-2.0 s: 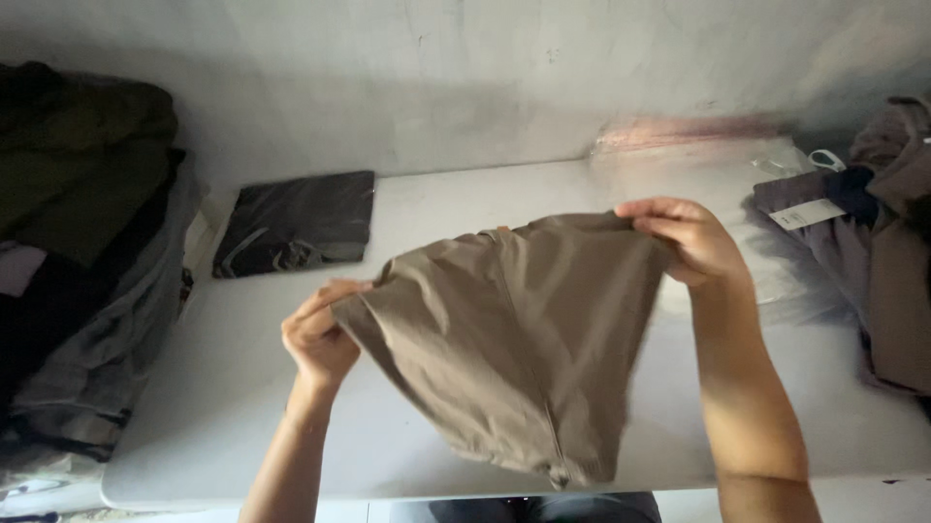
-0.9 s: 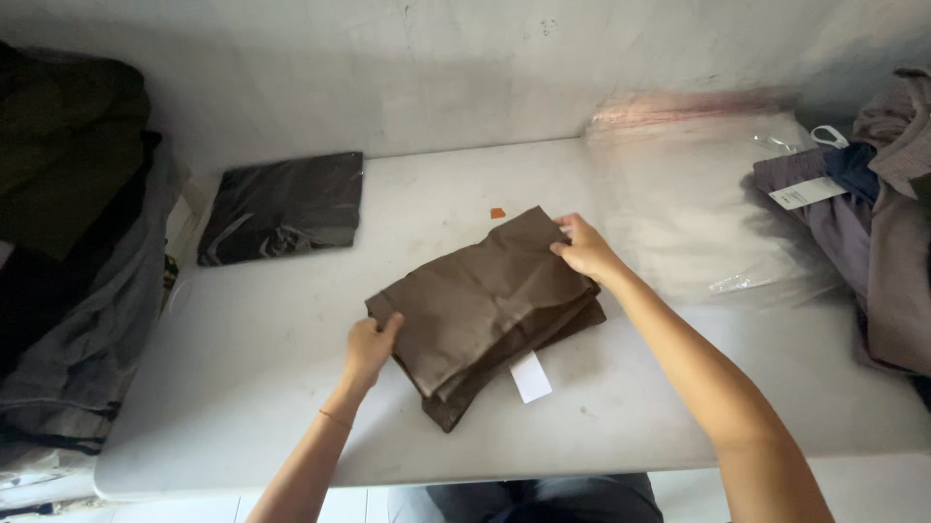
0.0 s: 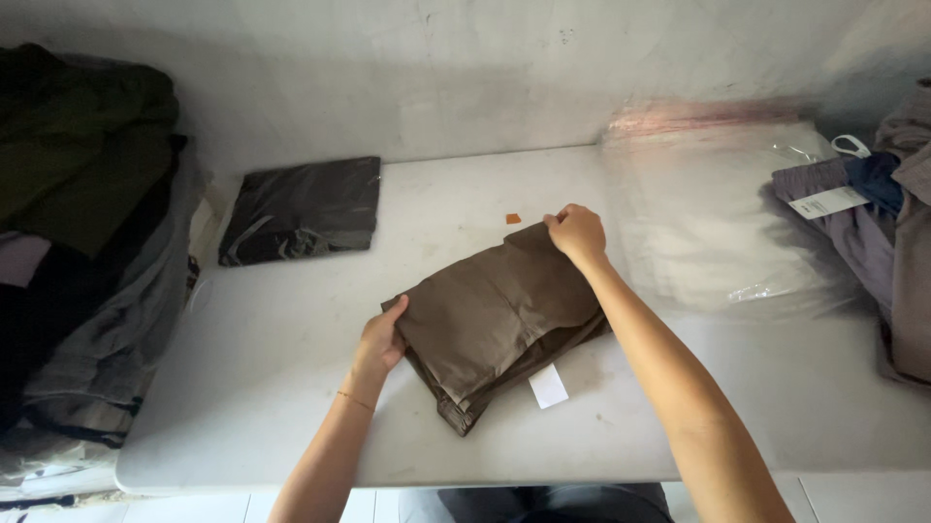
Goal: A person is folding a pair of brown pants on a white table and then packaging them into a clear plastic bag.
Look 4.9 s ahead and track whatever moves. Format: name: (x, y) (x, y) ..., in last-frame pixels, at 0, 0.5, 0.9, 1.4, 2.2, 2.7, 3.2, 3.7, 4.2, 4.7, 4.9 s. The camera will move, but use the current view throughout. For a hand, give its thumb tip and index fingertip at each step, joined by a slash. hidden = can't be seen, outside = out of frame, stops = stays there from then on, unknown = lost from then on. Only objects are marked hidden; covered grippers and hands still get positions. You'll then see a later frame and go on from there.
left hand: (408, 298)/(412, 310) (398, 301)/(401, 306) (406, 317)/(374, 309) (473, 330)/(451, 295) (535, 282)/(518, 255) (547, 298)/(527, 268) (542, 306)/(525, 274) (470, 331)/(443, 297) (478, 361)/(453, 323) (507, 392)/(505, 355) (509, 377)/(503, 358)
right hand: (549, 226)/(560, 232) (555, 232)/(561, 236) (454, 316)/(465, 281) (470, 299)/(479, 269) (543, 225)/(559, 233) (549, 234)/(549, 239) (508, 270)/(515, 254) (526, 274)/(535, 244) (557, 289)/(565, 263) (562, 400)/(557, 397) (564, 379)/(560, 375)

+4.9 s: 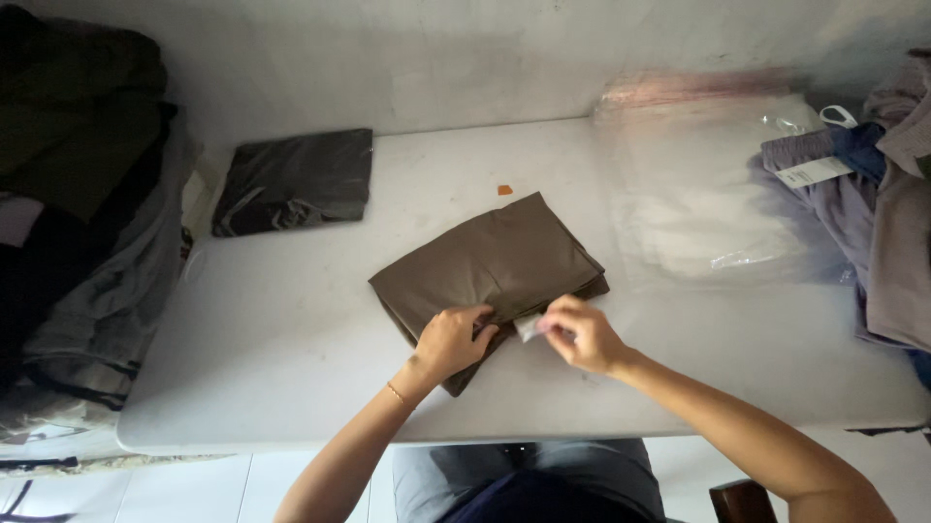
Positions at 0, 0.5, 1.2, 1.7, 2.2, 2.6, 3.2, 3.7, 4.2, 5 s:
brown pants: (484, 280) (484, 281) (480, 281) (481, 285) (483, 282) (485, 282) (501, 297) (506, 318) (501, 326) (504, 318)
left hand: (493, 337)/(488, 319) (489, 307)/(483, 302) (490, 346)/(492, 335) (516, 349)/(494, 305) (455, 395)/(468, 357) (451, 392)/(458, 350) (416, 360)/(423, 341) (400, 283)/(392, 265) (502, 306)/(494, 270) (556, 373)/(561, 324)
right hand: (547, 340)/(543, 336) (537, 328)/(532, 322) (512, 339)/(505, 328) (500, 272)/(507, 246) (598, 311)/(572, 278) (603, 305)/(576, 276) (602, 296)/(602, 278) (584, 253)/(593, 239) (502, 298)/(503, 258) (656, 217)/(684, 201)

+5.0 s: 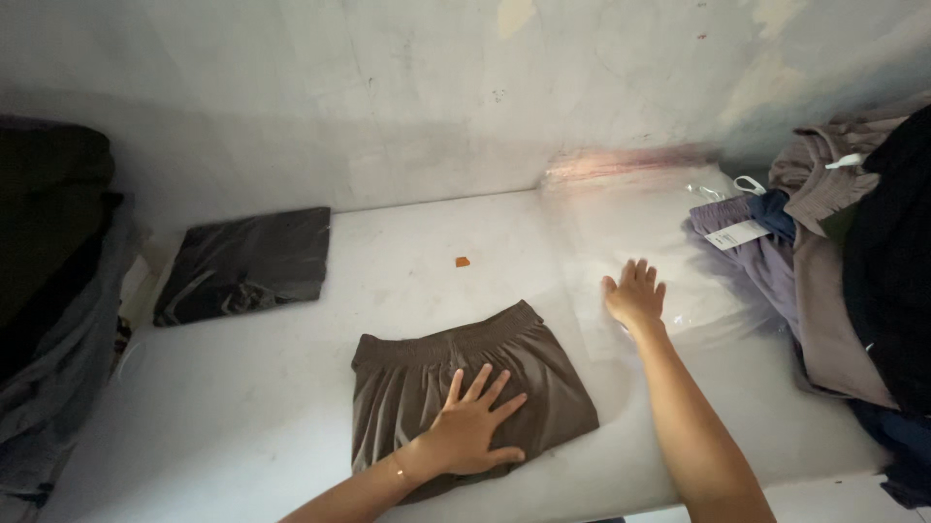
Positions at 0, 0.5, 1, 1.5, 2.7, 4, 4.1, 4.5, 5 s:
clear plastic bag: (652, 261) (649, 259) (618, 263) (482, 337) (434, 360) (374, 380) (366, 396) (346, 401) (365, 364)
left hand: (528, 461)/(529, 403) (522, 414)/(531, 387) (461, 345)/(468, 328) (392, 320)/(399, 316) (333, 300)/(329, 323) (499, 368)/(497, 336) (485, 381)/(482, 343) (472, 408)/(461, 366) (443, 350)/(444, 345)
right hand: (611, 284)/(635, 267) (632, 264)/(632, 269) (562, 290)/(557, 278) (493, 366)/(490, 347) (492, 430)/(482, 405) (499, 358)/(500, 339) (502, 359)/(502, 337) (490, 355)/(498, 333) (477, 383)/(474, 368)

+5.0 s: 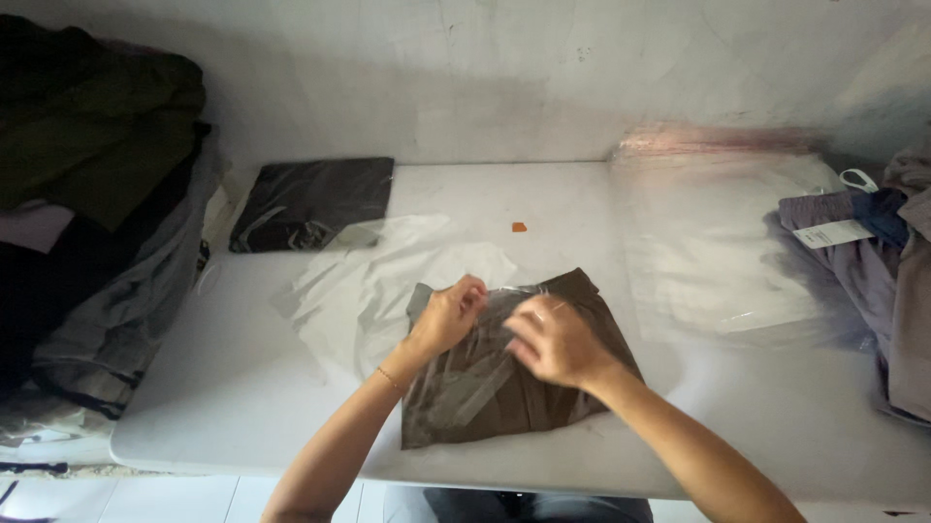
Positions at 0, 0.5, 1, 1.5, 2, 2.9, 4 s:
brown pants: (514, 363) (514, 363) (516, 359) (513, 357) (517, 358) (589, 361) (533, 363)
clear plastic bag: (410, 312) (404, 312) (411, 306) (411, 306) (411, 306) (422, 311) (368, 330)
left hand: (486, 311)/(487, 307) (458, 331)/(492, 287) (393, 450)/(393, 429) (433, 392)/(434, 387) (512, 416)/(508, 376) (472, 369)/(486, 344) (449, 319)/(445, 320)
right hand: (516, 347)/(515, 332) (499, 384)/(490, 362) (595, 359)/(613, 336) (572, 343)/(585, 323) (525, 361)/(544, 382) (601, 374)/(608, 368) (558, 368)/(550, 369)

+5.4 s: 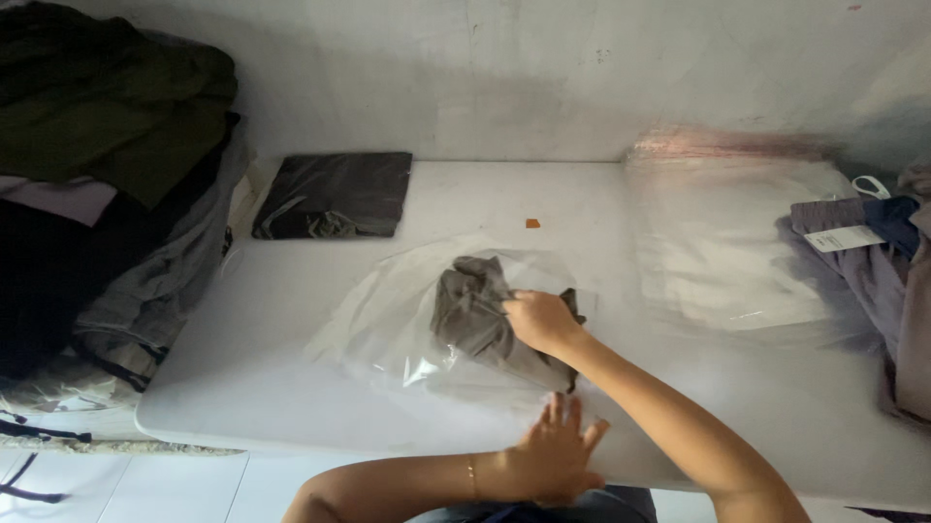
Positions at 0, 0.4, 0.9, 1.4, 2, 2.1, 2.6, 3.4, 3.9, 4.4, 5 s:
brown pants: (502, 320) (489, 324) (483, 312) (507, 358) (509, 360) (505, 367) (508, 381) (492, 319) (464, 293) (463, 287) (464, 285)
clear plastic bag: (444, 323) (479, 339) (483, 325) (495, 359) (494, 372) (493, 374) (490, 376) (491, 324) (496, 324) (492, 310) (488, 308)
left hand: (606, 493)/(607, 426) (649, 508)/(654, 451) (596, 329)/(561, 267) (427, 274)/(421, 284) (449, 287)/(433, 301) (450, 274)/(438, 293) (451, 270)/(444, 253) (611, 505)/(590, 437) (610, 519)/(605, 453) (547, 389)/(557, 355) (547, 384)/(539, 390)
right hand: (513, 320)/(520, 333) (492, 327)/(519, 335) (501, 361)/(490, 302) (538, 366)/(516, 361) (485, 382)/(482, 311) (474, 378)/(472, 300) (497, 387)/(492, 327) (515, 394)/(522, 330) (483, 353)/(490, 303) (510, 316)/(527, 280) (480, 272)/(500, 250)

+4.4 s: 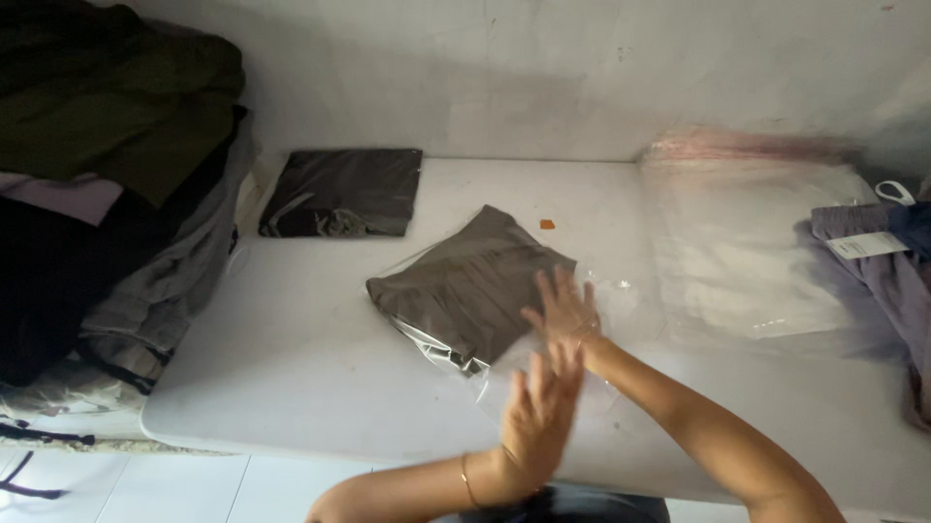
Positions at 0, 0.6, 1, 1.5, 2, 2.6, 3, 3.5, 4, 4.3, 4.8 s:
brown pants: (471, 289) (472, 287) (464, 297) (461, 298) (457, 296) (464, 300) (502, 315) (498, 310) (498, 310) (495, 312) (488, 319)
clear plastic bag: (502, 314) (498, 312) (494, 322) (500, 326) (500, 325) (505, 328) (541, 315) (536, 312) (535, 314) (532, 315) (527, 326)
left hand: (561, 398)/(571, 363) (563, 393)/(555, 400) (553, 416)/(558, 423) (608, 504)/(594, 449) (612, 521)/(601, 444) (473, 294)/(463, 266) (475, 307)/(459, 293) (452, 304)/(431, 314) (440, 366)/(424, 369) (436, 375)/(416, 352) (499, 328)/(505, 303)
right hand: (520, 319)/(536, 283) (489, 274)/(509, 251) (444, 380)/(429, 346) (510, 361)/(494, 326) (496, 362)/(482, 332) (620, 358)/(602, 325) (637, 303)/(609, 320) (583, 351)/(565, 340) (580, 363)/(559, 349) (582, 367)/(560, 350) (568, 385)/(549, 345)

